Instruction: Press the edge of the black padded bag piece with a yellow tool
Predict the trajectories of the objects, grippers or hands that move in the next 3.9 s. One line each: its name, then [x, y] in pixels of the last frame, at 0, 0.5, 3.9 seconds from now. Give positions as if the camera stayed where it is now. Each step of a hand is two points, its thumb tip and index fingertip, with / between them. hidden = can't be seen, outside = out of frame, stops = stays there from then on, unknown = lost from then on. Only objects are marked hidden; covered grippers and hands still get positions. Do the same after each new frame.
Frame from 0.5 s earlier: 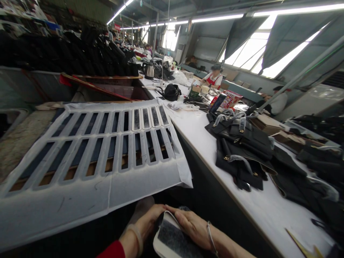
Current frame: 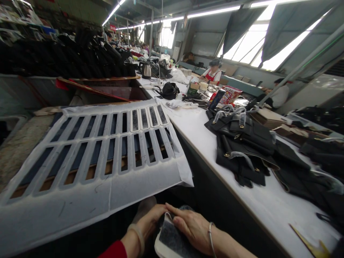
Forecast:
black padded bag piece with cream trim: [175, 238] [189, 246] [207, 256]
right hand: [174, 219]/[167, 205] [207, 239]/[194, 220] outside

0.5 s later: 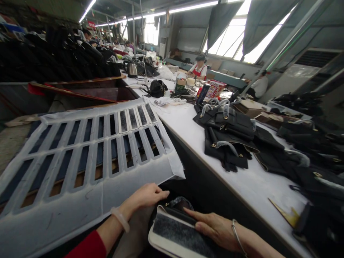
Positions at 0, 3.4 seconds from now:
black padded bag piece with cream trim: [180, 233] [198, 238]
left hand: [170, 197]/[161, 208] [221, 257]/outside
right hand: [195, 224]/[184, 209] outside

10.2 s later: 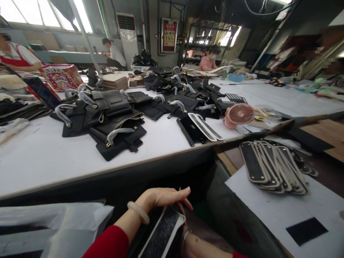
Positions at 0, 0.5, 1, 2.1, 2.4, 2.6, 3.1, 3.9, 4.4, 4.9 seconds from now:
black padded bag piece with cream trim: [163, 233] [164, 232] [163, 234] [164, 230] [164, 230] [164, 230] [163, 229] [163, 231] [154, 241] [160, 238]
yellow forked tool: hidden hidden hidden [190, 228] [189, 227] [188, 228] [184, 228] [179, 230] [174, 238] [185, 204]
left hand: [190, 188]/[193, 213] [190, 196]/[192, 216] [184, 235]/[189, 219] [182, 227]/[187, 200] [183, 226]/[185, 198] [182, 226]/[186, 197] [179, 222]/[188, 195] [178, 221]/[186, 190] [165, 204]/[168, 189] [161, 208]/[166, 203]

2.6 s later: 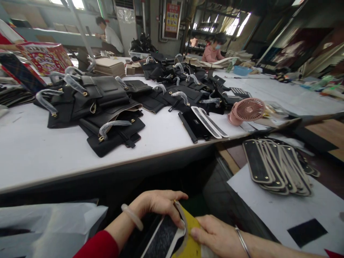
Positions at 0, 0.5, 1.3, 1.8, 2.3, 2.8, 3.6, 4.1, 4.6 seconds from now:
black padded bag piece with cream trim: [163, 237] [162, 236] [162, 239] [152, 255] [159, 249] [162, 239] [165, 234] [164, 243] [165, 233]
yellow forked tool: [191, 237] [187, 237] [181, 239] [175, 249] [188, 208] [171, 192] [158, 193] [193, 201] [174, 192]
left hand: [184, 237]/[187, 198] [181, 231]/[190, 196] [180, 230]/[188, 191] [166, 213]/[168, 191] [161, 215]/[166, 206] [165, 212]/[171, 206] [164, 211]/[172, 209] [165, 213]/[170, 215] [159, 214]/[151, 187]
right hand: [189, 235]/[193, 247] [183, 234]/[189, 249] [179, 233]/[185, 252] [180, 247]/outside [182, 215]/[172, 205] [166, 193]/[161, 210] [152, 201]/[154, 206] [186, 204]/[199, 211] [155, 190]/[167, 186]

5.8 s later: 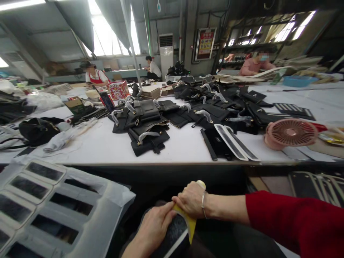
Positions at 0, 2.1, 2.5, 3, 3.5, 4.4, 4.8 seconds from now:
black padded bag piece with cream trim: [173, 237] outside outside outside outside outside outside
yellow forked tool: [188, 215] [167, 215] [142, 241] outside outside outside outside
left hand: [174, 211]/[178, 216] outside/[115, 255] unknown
right hand: [174, 198]/[185, 205] [154, 204]/[163, 207] [123, 231]/[138, 231] outside/[116, 251] outside outside outside/[117, 257]

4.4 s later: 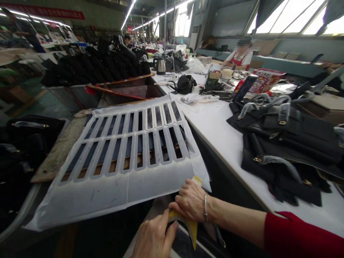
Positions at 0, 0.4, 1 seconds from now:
yellow forked tool: [188, 217] [193, 228] [201, 241]
left hand: [171, 223]/[173, 217] [177, 226]/[178, 231] [171, 225]/[182, 216]
right hand: [170, 206]/[182, 206] [175, 210]/[186, 215] [186, 214]/[196, 229]

